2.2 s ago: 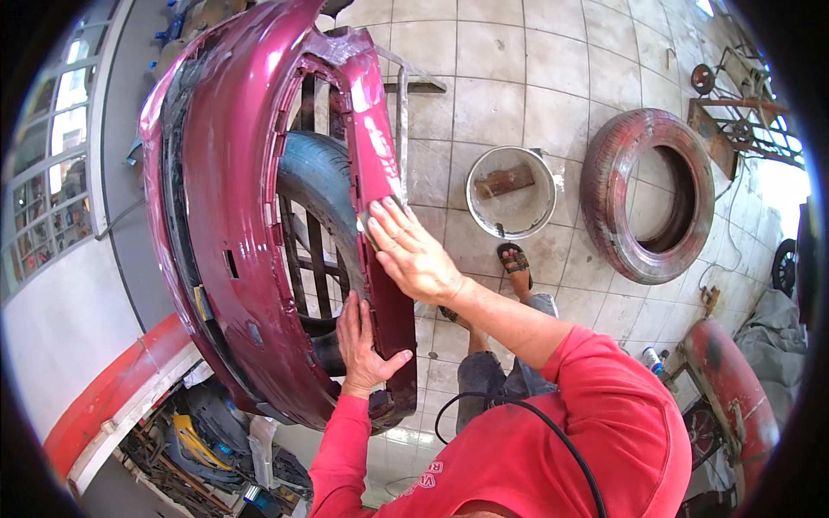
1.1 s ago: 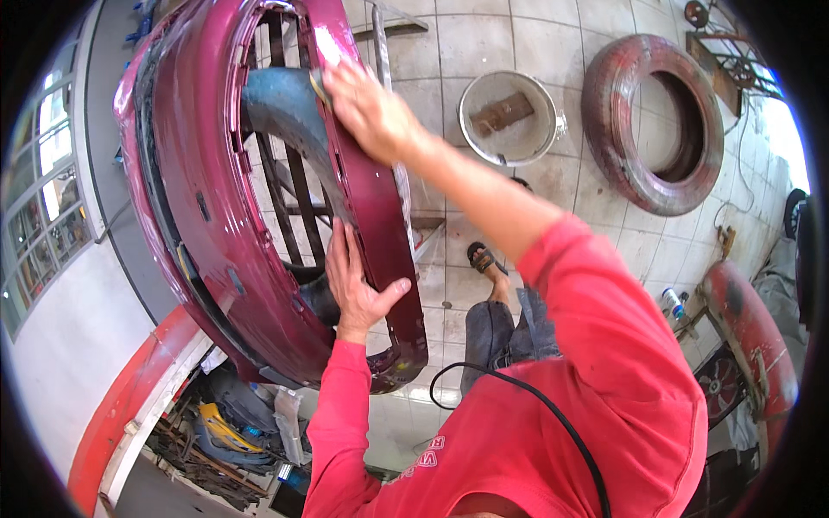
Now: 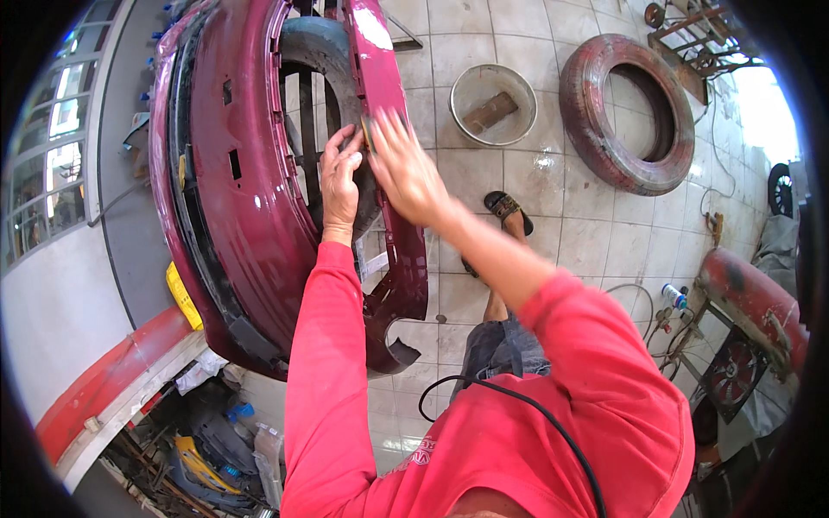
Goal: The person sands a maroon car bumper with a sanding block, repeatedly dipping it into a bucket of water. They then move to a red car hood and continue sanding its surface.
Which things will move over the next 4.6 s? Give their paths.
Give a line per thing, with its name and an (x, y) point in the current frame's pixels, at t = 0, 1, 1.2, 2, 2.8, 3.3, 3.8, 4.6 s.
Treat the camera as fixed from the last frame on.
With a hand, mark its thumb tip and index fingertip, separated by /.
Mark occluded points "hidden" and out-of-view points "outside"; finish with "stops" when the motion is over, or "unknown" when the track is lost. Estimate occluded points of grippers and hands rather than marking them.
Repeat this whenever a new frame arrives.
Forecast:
dark sanding block with yellow edge: (378, 132) (403, 292) (388, 181) (396, 220) (479, 85) (574, 166) (563, 123) (525, 105)
left hand: (354, 154)/(366, 131) (366, 258)/(379, 256) (365, 257)/(387, 251) (369, 263)/(381, 254) (378, 260)/(384, 260) (511, 216)/(516, 205) (506, 134)/(505, 140) (518, 126)/(519, 131)
right hand: (377, 159)/(379, 122) (400, 303)/(397, 272) (389, 224)/(388, 188) (397, 243)/(390, 213) (507, 61)/(467, 60) (591, 160)/(572, 141) (573, 113)/(561, 111) (527, 100)/(519, 98)

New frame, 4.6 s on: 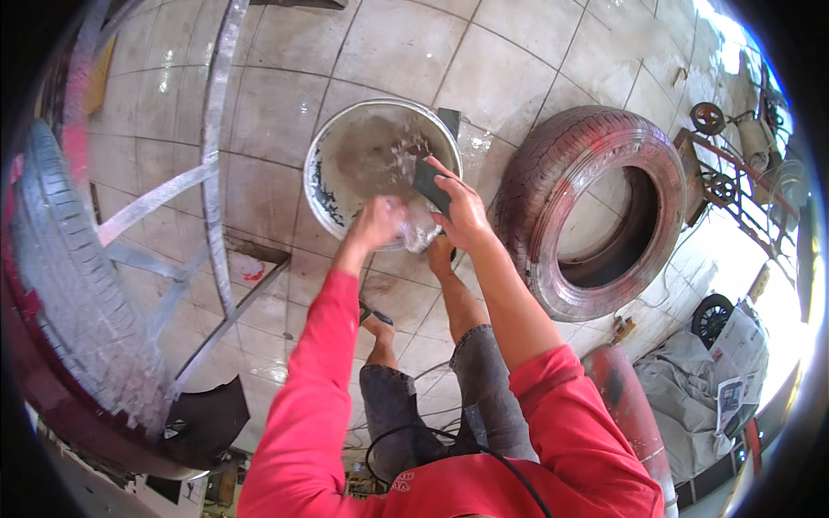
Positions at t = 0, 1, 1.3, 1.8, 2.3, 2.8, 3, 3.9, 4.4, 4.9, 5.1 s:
dark sanding block with yellow edge: (434, 185) (506, 206) (496, 273) (212, 454) (160, 436) (184, 435) (147, 431) (139, 417) (103, 405) (99, 374) (151, 417)
right hand: (440, 181)/(431, 164) (527, 206)/(504, 173) (516, 270)/(491, 230) (229, 458)/(212, 462) (179, 437)/(158, 436) (195, 441)/(176, 438) (172, 434)/(146, 433) (162, 421)/(145, 416) (132, 411)/(108, 397) (133, 389)/(104, 378) (159, 422)/(133, 412)

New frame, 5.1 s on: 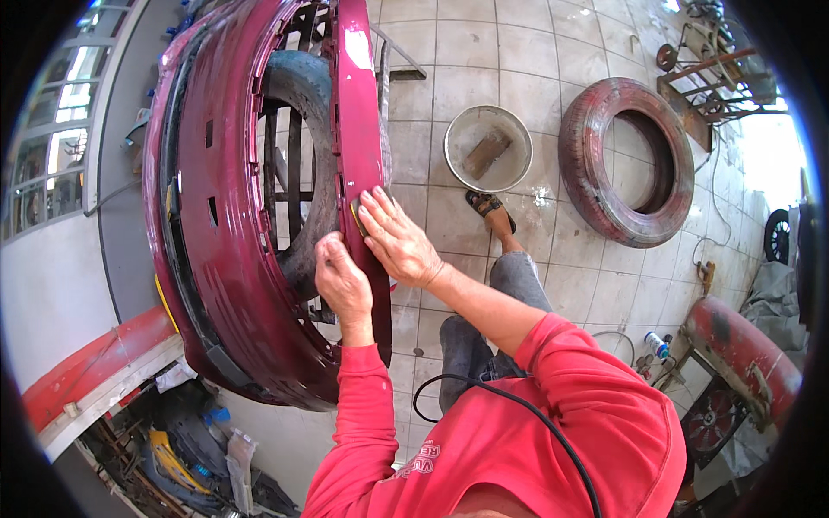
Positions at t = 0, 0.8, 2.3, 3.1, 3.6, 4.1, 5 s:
dark sanding block with yellow edge: (369, 211) (354, 216) (347, 93) (359, 67) (364, 15) (364, 8) (346, 15)
left hand: (336, 248)/(339, 241) (336, 254)/(341, 249) (341, 259)/(343, 252) (363, 276)/(347, 275) (372, 276)/(349, 277) stops
right hand: (367, 229)/(360, 197) (359, 222)/(344, 190) (358, 121)/(350, 96) (357, 75)/(357, 55) (361, 31)/(363, 23) (360, 32)/(356, 18) (342, 36)/(339, 23)

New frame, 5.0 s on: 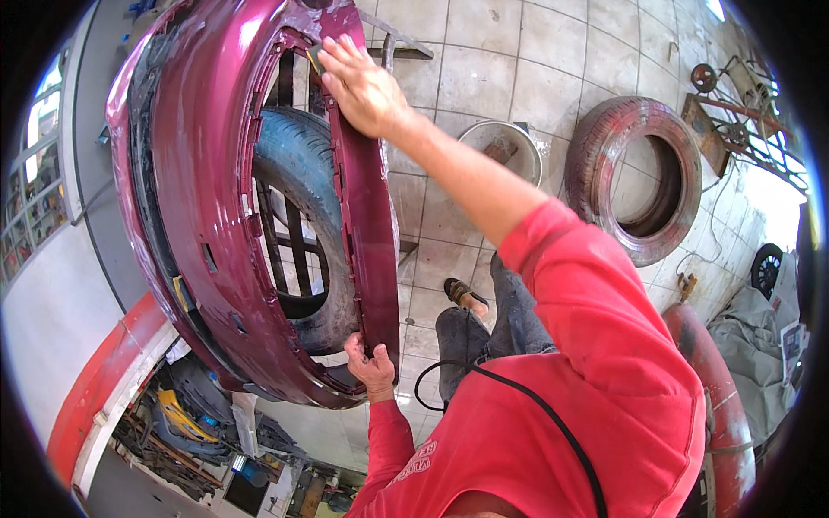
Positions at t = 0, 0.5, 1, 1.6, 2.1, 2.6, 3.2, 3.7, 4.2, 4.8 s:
dark sanding block with yellow edge: (329, 57) (357, 102) (333, 164) (341, 185) (363, 300) (374, 329) (377, 305) (365, 325) (378, 345) (378, 363)
left hand: (381, 343)/(359, 334) (384, 345)/(360, 335) (385, 346)/(360, 337) (385, 348)/(363, 333) (332, 344)/(356, 309) (313, 346)/(367, 331) (309, 343)/(364, 328) (306, 341)/(363, 329) (305, 346)/(363, 331) (304, 347)/(359, 332)
right hand: (328, 95)/(321, 66) (356, 127)/(356, 95) (338, 179)/(332, 143) (352, 212)/(341, 178) (369, 323)/(365, 296) (372, 347)/(373, 329) (373, 334)/(380, 313) (366, 344)/(368, 326) (371, 360)/(372, 341) (379, 372)/(372, 362)

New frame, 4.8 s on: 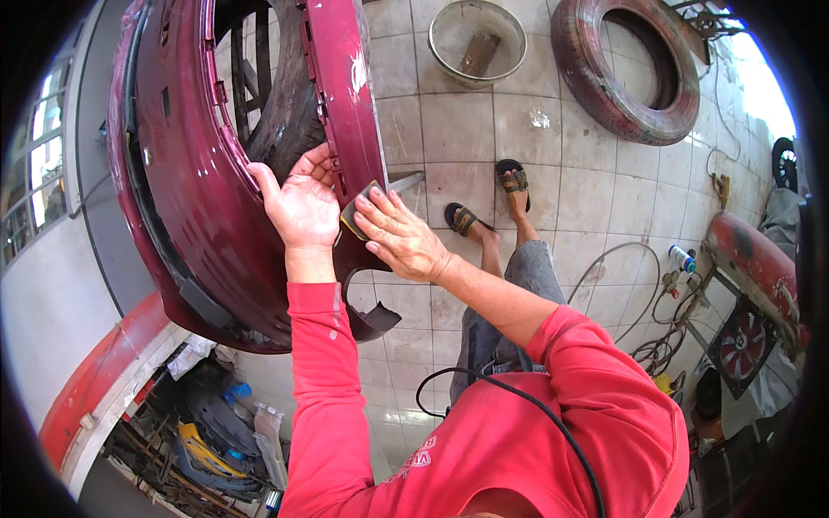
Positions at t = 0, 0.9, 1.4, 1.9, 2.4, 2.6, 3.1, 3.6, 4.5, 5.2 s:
dark sanding block with yellow edge: (363, 210) (361, 210) (360, 190) (334, 157) (348, 88) (342, 51) (332, 13) outside outside outside
left hand: (247, 165)/(329, 145) (251, 171)/(328, 155) (249, 168)/(328, 146) (253, 174)/(324, 151) (256, 173)/(335, 148) (275, 156)/(341, 146) (339, 143)/(350, 168) (372, 164)/(363, 188) (381, 166)/(375, 185) (385, 164)/(379, 186)
right hand: (368, 235)/(352, 202) (361, 220)/(345, 188) (366, 226)/(346, 201) (352, 183)/(333, 157) (356, 122)/(346, 88) (351, 89)/(343, 56) (343, 38)/(331, 8) outside outside outside

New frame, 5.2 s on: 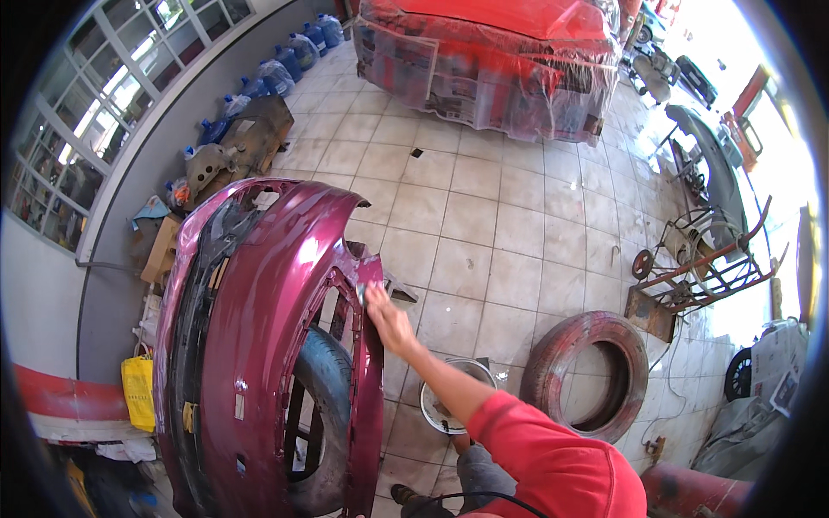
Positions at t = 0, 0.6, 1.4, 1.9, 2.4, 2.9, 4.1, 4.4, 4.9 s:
dark sanding block with yellow edge: (370, 295) (369, 309) (362, 293) (359, 343) (360, 445) (344, 497) outside (367, 472) (364, 453)
left hand: (362, 515)/(353, 514) (365, 514)/(358, 516) outside outside (301, 501)/(346, 499) (296, 495)/(345, 497) (310, 498)/(351, 502) stops
right hand: (371, 311)/(367, 291) (366, 326)/(369, 304) (365, 308)/(362, 285) (363, 364)/(359, 339) (361, 461)/(361, 440) (351, 513)/(347, 499) outside/(354, 516) (366, 488)/(369, 470) (374, 468)/(367, 447)

